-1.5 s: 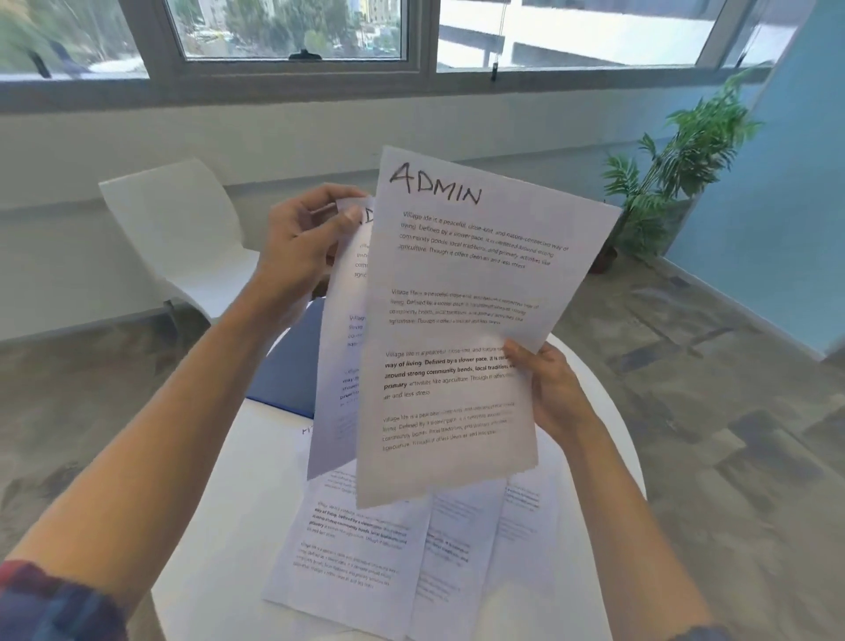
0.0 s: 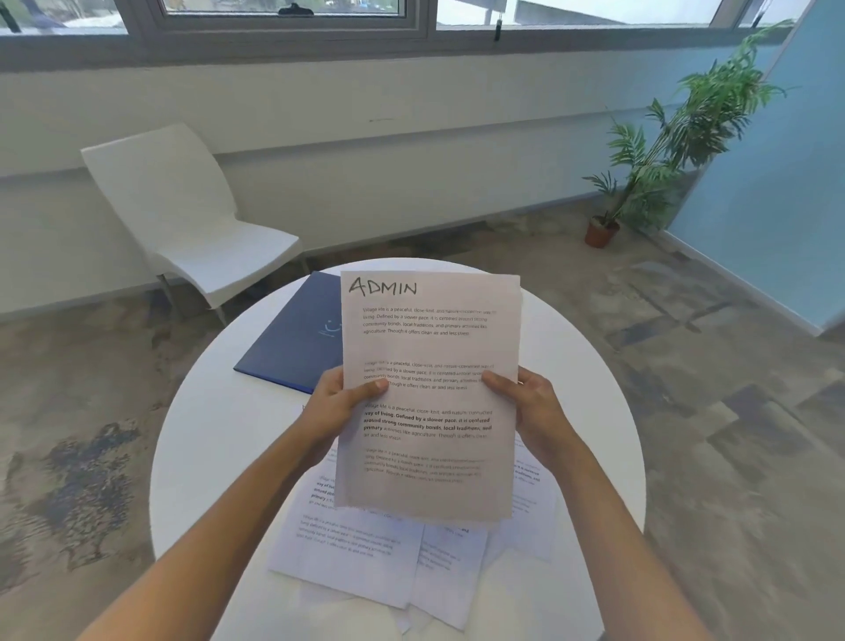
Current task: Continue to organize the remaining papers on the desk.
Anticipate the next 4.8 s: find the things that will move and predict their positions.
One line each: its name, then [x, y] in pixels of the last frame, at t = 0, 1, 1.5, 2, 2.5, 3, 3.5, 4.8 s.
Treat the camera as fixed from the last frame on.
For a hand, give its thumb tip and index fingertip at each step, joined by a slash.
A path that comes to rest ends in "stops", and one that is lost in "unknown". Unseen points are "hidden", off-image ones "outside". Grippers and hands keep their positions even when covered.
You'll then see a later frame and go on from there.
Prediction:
stack of ADMIN papers: [428, 394] [428, 431] [429, 436] [439, 442] [435, 436] [437, 432] [446, 424] [441, 423]
left hand: [385, 382]/[392, 371] [400, 413]/[401, 395] [406, 411]/[402, 388] [416, 410]/[414, 389] [397, 397]/[396, 385] [383, 403]/[392, 396] [367, 382]/[386, 384] [404, 411]/[410, 393]
right hand: [485, 376]/[474, 364] [463, 418]/[469, 408] [461, 422]/[471, 411] [472, 411]/[481, 407] [479, 423]/[475, 429] [489, 417]/[484, 419] [507, 416]/[498, 411] [479, 400]/[486, 389]

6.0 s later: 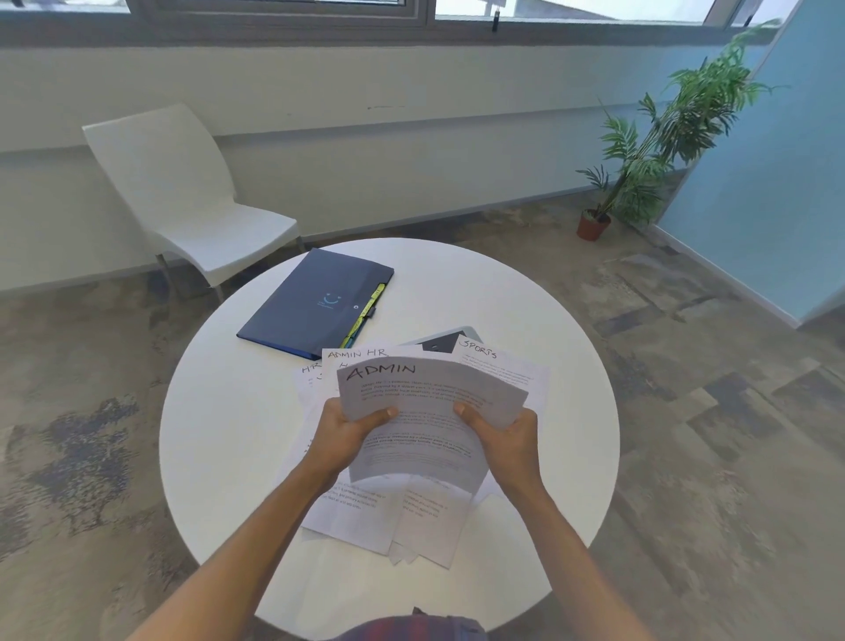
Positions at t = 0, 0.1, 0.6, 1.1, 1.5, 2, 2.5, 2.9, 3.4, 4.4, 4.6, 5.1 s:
stack of ADMIN papers: [424, 420] [423, 424] [432, 420] [452, 464] [475, 445] [476, 412] [468, 397] [474, 360] [464, 283] [432, 324] [434, 326] [425, 345]
single ADMIN sheet: [341, 355] [341, 355] [341, 355] [341, 355] [341, 355] [343, 353] [353, 319] [366, 321] [339, 234] hidden hidden hidden
HR papers: [354, 500] [354, 500] [354, 500] [354, 500] [354, 500] [354, 500] [339, 381] [328, 405] stops
left hand: [396, 408]/[395, 384] [397, 412]/[394, 389] [390, 401]/[391, 393] [397, 468]/[403, 467] [340, 427]/[321, 421] [324, 366]/[324, 372] [336, 323]/[338, 327] [350, 262]/[349, 261] [325, 131]/[327, 137] [386, 316]/[388, 302] [392, 320]/[395, 306] [397, 350]/[398, 334]
right hand: [457, 409]/[466, 395] [453, 417]/[462, 404] [471, 427]/[469, 426] [491, 464]/[486, 458] [518, 447]/[514, 440] [514, 417]/[511, 410] [506, 399]/[502, 393] [513, 371]/[510, 364] [505, 305]/[494, 302] [489, 322]/[497, 308] [491, 312]/[487, 300] [464, 342]/[464, 333]

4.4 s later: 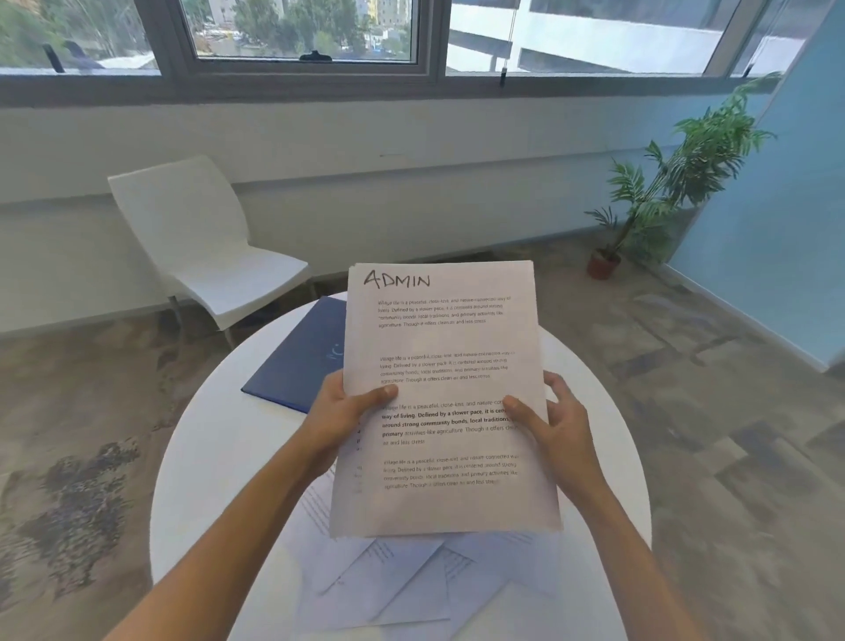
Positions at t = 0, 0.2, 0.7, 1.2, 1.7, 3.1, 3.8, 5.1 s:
stack of ADMIN papers: [445, 399] [448, 402] [438, 418] [437, 460] [440, 457] [439, 475] [441, 466] [466, 436]
HR papers: [323, 529] [323, 529] [323, 529] [323, 529] [323, 529] [323, 529] [323, 529] [367, 484]
left hand: [396, 390]/[399, 374] [403, 396]/[406, 379] [407, 425]/[409, 405] [411, 434]/[409, 412] [414, 437]/[406, 411] [405, 461]/[412, 447] [404, 460]/[410, 455] [381, 497]/[358, 465]
right hand: [508, 399]/[515, 380] [509, 389]/[504, 372] [480, 415]/[479, 404] [469, 426]/[478, 419] [485, 429]/[484, 422] [483, 454]/[478, 457] [482, 447]/[480, 448] [493, 445]/[494, 444]

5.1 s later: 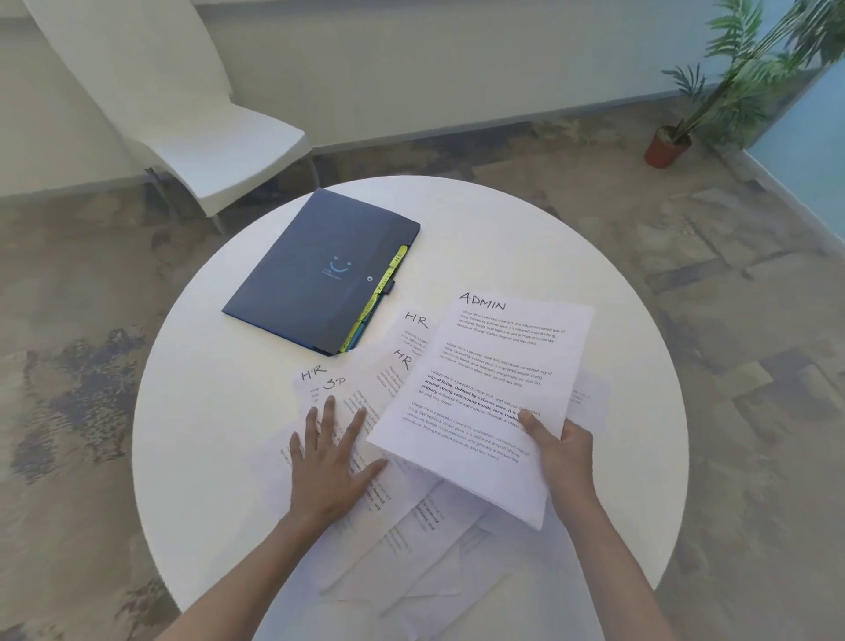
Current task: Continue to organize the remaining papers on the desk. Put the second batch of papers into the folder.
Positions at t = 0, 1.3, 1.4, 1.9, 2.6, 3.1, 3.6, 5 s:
stack of ADMIN papers: [488, 397] [470, 366] [470, 365] [468, 371] [463, 369] [438, 344] [395, 304] [381, 263]
HR papers: [363, 476] [372, 420] stops
left hand: [383, 458]/[359, 412] [356, 305]/[344, 291] [354, 301]/[344, 293] [337, 299]/[329, 298] [332, 296]/[337, 282] [321, 277]/[320, 279] [324, 285]/[331, 281] [353, 282]/[353, 276]
right hand: [520, 412]/[521, 409] [500, 374]/[499, 375] [500, 373]/[499, 374] [499, 378]/[498, 378] [494, 375]/[492, 374] [473, 353]/[472, 350] [430, 306]/[430, 302] [371, 282]/[375, 279]

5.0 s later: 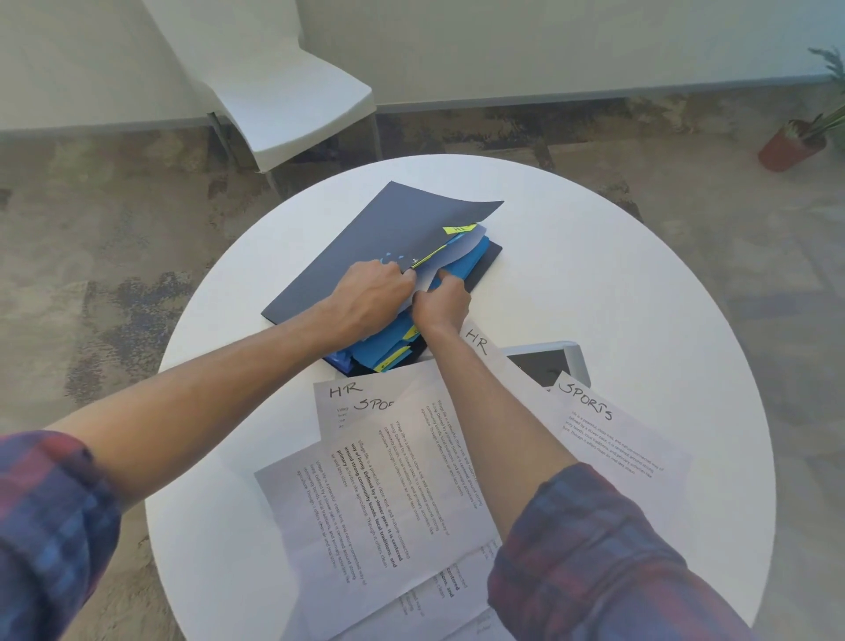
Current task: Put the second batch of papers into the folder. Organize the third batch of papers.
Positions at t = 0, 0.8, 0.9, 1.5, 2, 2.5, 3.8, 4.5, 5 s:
HR papers: [389, 496] [389, 496] [389, 496] [393, 578] outside outside outside outside outside
single HR sheet: [442, 588] [442, 588] [442, 588] [456, 614] [458, 640] outside [417, 563] [400, 561] [411, 574]
left hand: [398, 285]/[399, 276] [394, 284]/[401, 283] [394, 291]/[400, 289] [392, 436]/[373, 415] [363, 493]/[341, 455] [355, 534]/[362, 533] [385, 553]/[367, 520] [399, 578]/[377, 546] [413, 640]/[433, 599]
right hand: [419, 285]/[424, 281] [428, 292]/[431, 304] [442, 288]/[442, 306] [492, 461]/[490, 447] [472, 520]/[495, 480] [492, 590]/[533, 560] outside outside outside/[576, 628]

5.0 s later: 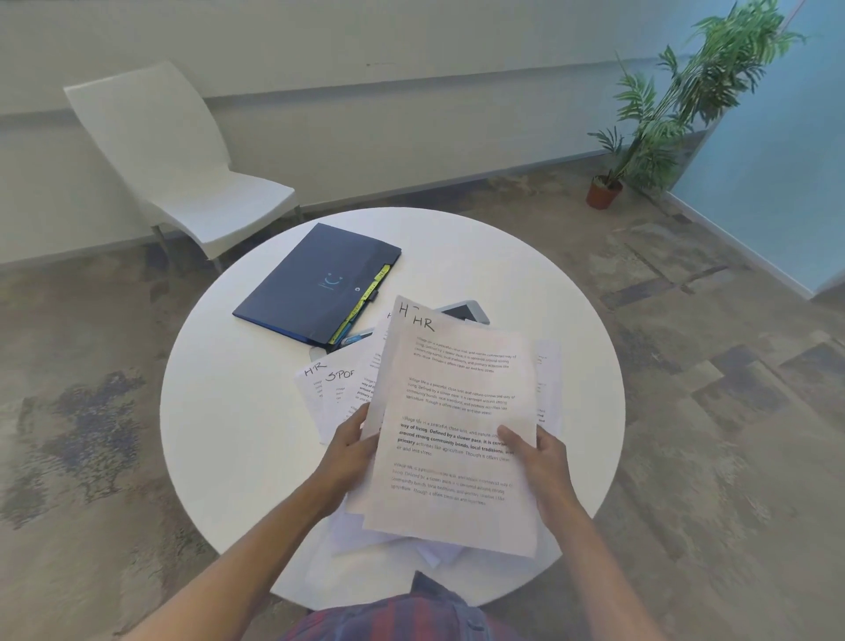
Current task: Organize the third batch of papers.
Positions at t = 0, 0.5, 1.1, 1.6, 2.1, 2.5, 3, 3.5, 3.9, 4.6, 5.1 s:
HR papers: [456, 430] [454, 424] [457, 428] [487, 431] [482, 419] [474, 405] [468, 384] [461, 378] [455, 389] [476, 391] [479, 394]
single HR sheet: [376, 357] [376, 357] [376, 357] [397, 381] [399, 373] [394, 374] [387, 345] hidden hidden hidden hidden
SPORTS sheet: [343, 399] [343, 399] [343, 399] [343, 399] [343, 399] [343, 399] [343, 399] [343, 399] [343, 399] [376, 455] [375, 451]
left hand: [396, 433]/[403, 406] [409, 428]/[414, 412] [397, 437]/[405, 416] [383, 413]/[342, 400] [393, 394]/[345, 372] [373, 388]/[364, 374] [389, 364]/[395, 346] [414, 370]/[420, 355] [411, 393]/[421, 374] [317, 399]/[295, 405] [320, 381]/[315, 387]
right hand: [499, 430]/[499, 423] [491, 424]/[517, 401] [496, 436]/[493, 428] [526, 439]/[526, 430] [520, 429]/[518, 421] [512, 416]/[510, 407] [511, 393]/[509, 386] [512, 388]/[532, 364] [499, 389]/[502, 378] [513, 401]/[513, 389] [517, 402]/[516, 391]

